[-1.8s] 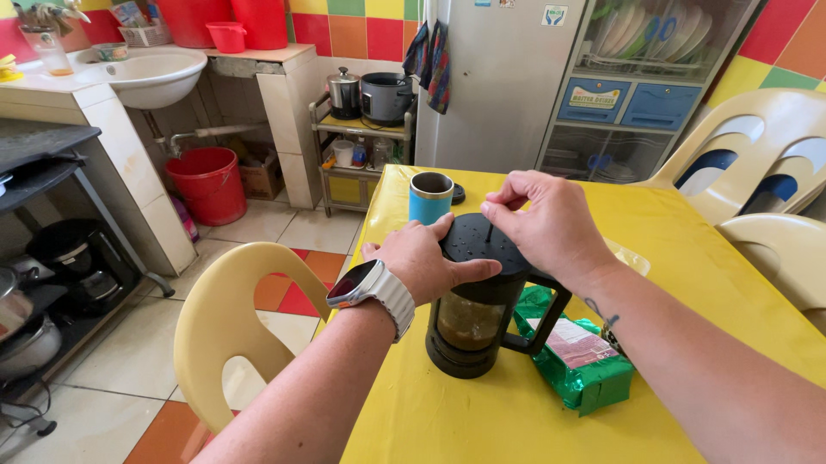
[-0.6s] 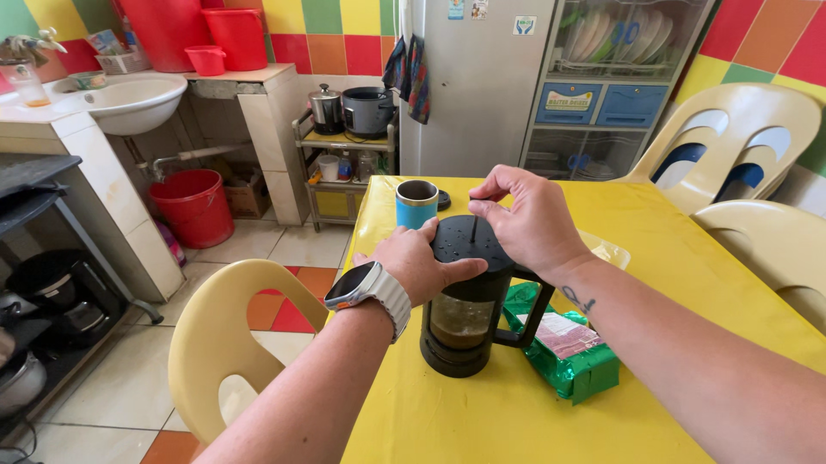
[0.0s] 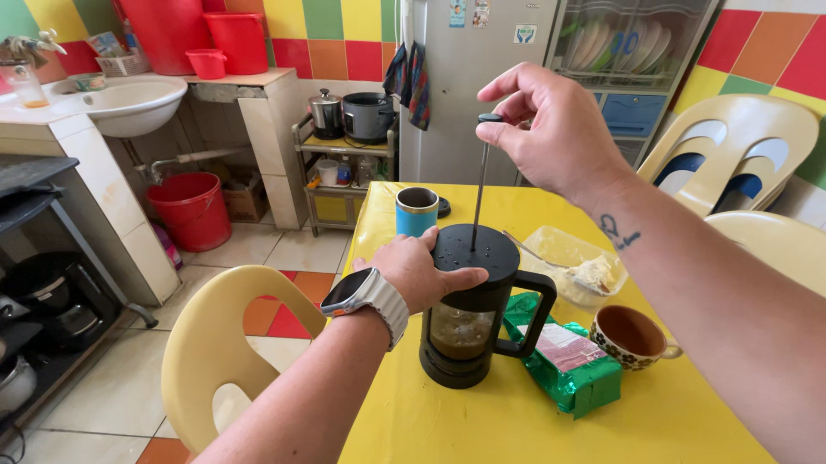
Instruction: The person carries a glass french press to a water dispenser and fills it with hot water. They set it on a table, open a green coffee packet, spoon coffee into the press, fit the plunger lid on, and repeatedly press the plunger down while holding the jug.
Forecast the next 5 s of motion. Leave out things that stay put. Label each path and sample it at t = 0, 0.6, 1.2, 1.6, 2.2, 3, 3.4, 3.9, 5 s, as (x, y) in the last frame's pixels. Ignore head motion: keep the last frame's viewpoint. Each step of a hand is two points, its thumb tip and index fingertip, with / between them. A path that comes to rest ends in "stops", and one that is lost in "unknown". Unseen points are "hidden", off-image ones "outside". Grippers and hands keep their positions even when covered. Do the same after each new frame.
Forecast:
left hand: (486, 279)/(433, 230) (487, 282)/(436, 234) (478, 278)/(444, 231) (486, 278)/(430, 208) (491, 282)/(437, 218) (496, 281)/(440, 213) (499, 283)/(444, 218) (496, 281)/(439, 209) (499, 287)/(440, 212)
right hand: (484, 131)/(491, 109) (469, 222)/(480, 223) (456, 250)/(463, 218) (456, 237)/(469, 225) (463, 215)/(476, 208) (464, 201)/(475, 194) (457, 205)/(464, 195) (458, 180)/(469, 176) (469, 208)/(477, 204)

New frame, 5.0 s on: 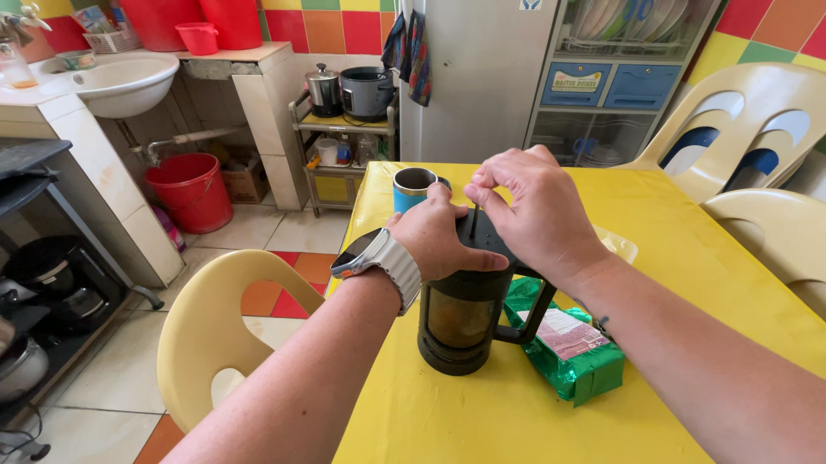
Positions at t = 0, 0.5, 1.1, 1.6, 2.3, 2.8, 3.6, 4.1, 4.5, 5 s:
left hand: (504, 270)/(442, 194) (492, 266)/(448, 203) (496, 264)/(443, 204) (502, 265)/(449, 205) (502, 264)/(446, 202) (502, 263)/(450, 200) (496, 262)/(446, 201) (500, 263)/(445, 198) (489, 264)/(446, 206) (490, 257)/(439, 204)
right hand: (473, 190)/(481, 185) (471, 227)/(478, 227) (458, 228)/(484, 219) (458, 199)/(487, 194) (458, 185)/(487, 181) (459, 172)/(488, 170) (459, 122)/(480, 102) (461, 197)/(480, 192) (458, 223)/(474, 221) (460, 208)/(471, 201)

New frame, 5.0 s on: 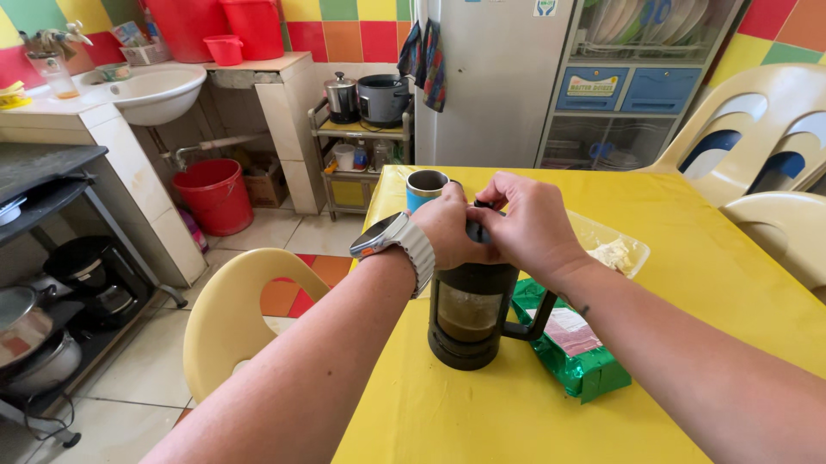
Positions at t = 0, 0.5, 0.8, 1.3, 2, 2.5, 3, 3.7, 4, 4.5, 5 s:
black french press plunger lid: (479, 228) (482, 230) (485, 227) (485, 226) (485, 227) (486, 228) (483, 235) (484, 257) (483, 240) (483, 233) (467, 238)
left hand: (500, 262)/(453, 208) (507, 266)/(457, 201) (508, 266)/(457, 199) (511, 265)/(457, 199) (512, 266)/(463, 203) (514, 272)/(461, 203) (512, 276)/(473, 216) (500, 271)/(455, 210) (509, 273)/(456, 209) (511, 268)/(460, 206) (505, 275)/(457, 207)
right hand: (472, 211)/(484, 205) (473, 193)/(486, 188) (475, 186)/(488, 183) (476, 178)/(487, 179) (480, 157)/(494, 156) (487, 144)/(501, 148) (475, 197)/(490, 199) (467, 230)/(476, 226) (473, 209)/(485, 206) (477, 189)/(487, 190) (564, 133)/(566, 137)

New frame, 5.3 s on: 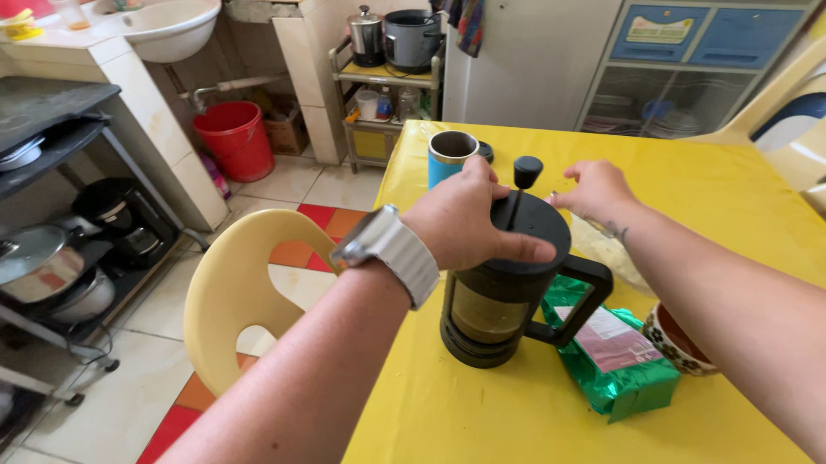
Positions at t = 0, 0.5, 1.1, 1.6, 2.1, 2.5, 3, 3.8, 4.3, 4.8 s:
clear plastic container lid: hidden (409, 246) (409, 246) (412, 245) (400, 241) (401, 243) (458, 153) (693, 84) (650, 149) (549, 192)
metal fork: (596, 197) (617, 169) (530, 140) (495, 189) (474, 182) stops
metal spoon: hidden hidden hidden hidden hidden (463, 195) (578, 162) (646, 292) (651, 276) (651, 276)
left hand: (546, 261)/(498, 189) (409, 289)/(405, 270) (413, 293)/(411, 284) (402, 291)/(402, 291) (394, 288)/(399, 287) (393, 279)/(397, 275) (383, 177)/(387, 175) (581, 97)/(589, 98) (566, 115)/(573, 100) (531, 220)/(500, 232)
right hand: (554, 198)/(569, 177) (656, 119)/(649, 129) (573, 172)/(575, 148) (515, 202)/(516, 210) (490, 269)/(488, 268) (494, 237)/(485, 236) (575, 170)/(581, 193) (654, 291)/(651, 296) (719, 161)/(712, 165) (598, 213)/(604, 203)

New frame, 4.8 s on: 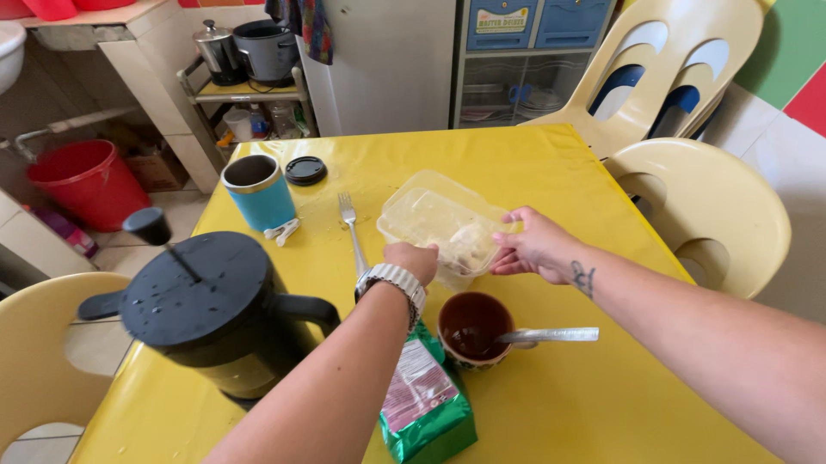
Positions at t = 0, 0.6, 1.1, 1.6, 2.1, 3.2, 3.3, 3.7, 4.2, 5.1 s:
green coffee packet: (423, 393) (423, 393) (423, 393) (423, 393) (423, 393) (432, 359) (430, 364) (456, 387) outside outside
brown floral mug: (475, 330) (475, 330) (475, 330) (475, 330) (475, 330) (475, 330) (487, 334) (564, 375) (576, 443) outside
clear plastic food container: (445, 238) (433, 238) (450, 243) (449, 238) (451, 237) (434, 258) stops
clear plastic container lid: (445, 219) (426, 220) (444, 228) (444, 221) (445, 221) (419, 276) stops
metal fork: (354, 236) (354, 236) (354, 236) (354, 236) (354, 236) (354, 236) (354, 236) (354, 236) (422, 216) (512, 189)
left hand: (433, 248)/(408, 262) (410, 229)/(364, 225) (441, 253)/(377, 227) (460, 253)/(400, 219) (457, 246)/(400, 205) (428, 385)/(410, 356) (447, 412)/(411, 373) (473, 443)/(452, 394) outside outside
right hand: (495, 235)/(504, 221) (477, 239)/(481, 219) (494, 223)/(495, 215) (484, 221)/(495, 210) (489, 220)/(490, 208) (485, 299)/(470, 236) (488, 351)/(448, 279) (542, 361)/(503, 285) (411, 260)/(420, 260) (524, 186)/(523, 196)

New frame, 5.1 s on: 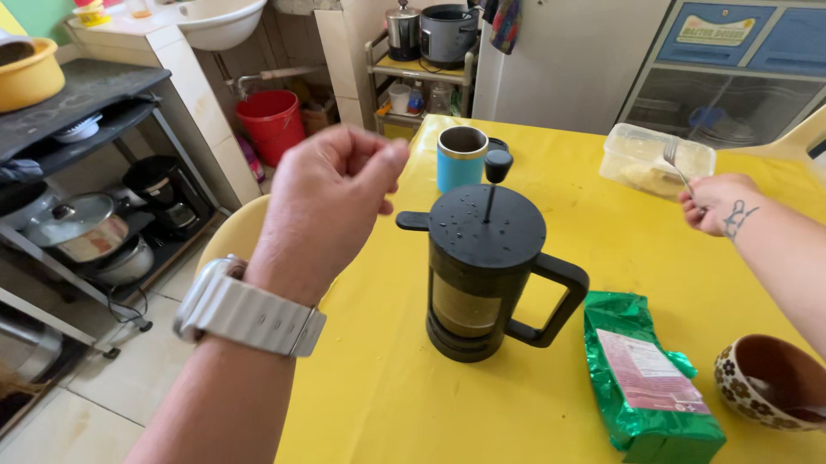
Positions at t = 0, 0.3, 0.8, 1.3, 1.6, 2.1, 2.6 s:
black french press plunger lid: (487, 217) (487, 217) (487, 217) (500, 189) (503, 178) (512, 193) (525, 201)
metal fork: (680, 171) (670, 130) (653, 106) stops
left hand: (407, 149)/(401, 165) (517, 121)/(519, 143) (490, 205)/(416, 134) (546, 244)/(485, 163) (552, 245)/(485, 162) (554, 250)/(499, 174) (564, 251)/(508, 175)
right hand: (686, 179)/(682, 189) (676, 142)/(673, 142) (537, 110)/(514, 102) (500, 134)/(511, 112) (519, 57)/(538, 46) (515, 170)/(524, 167) (528, 197)/(536, 187)

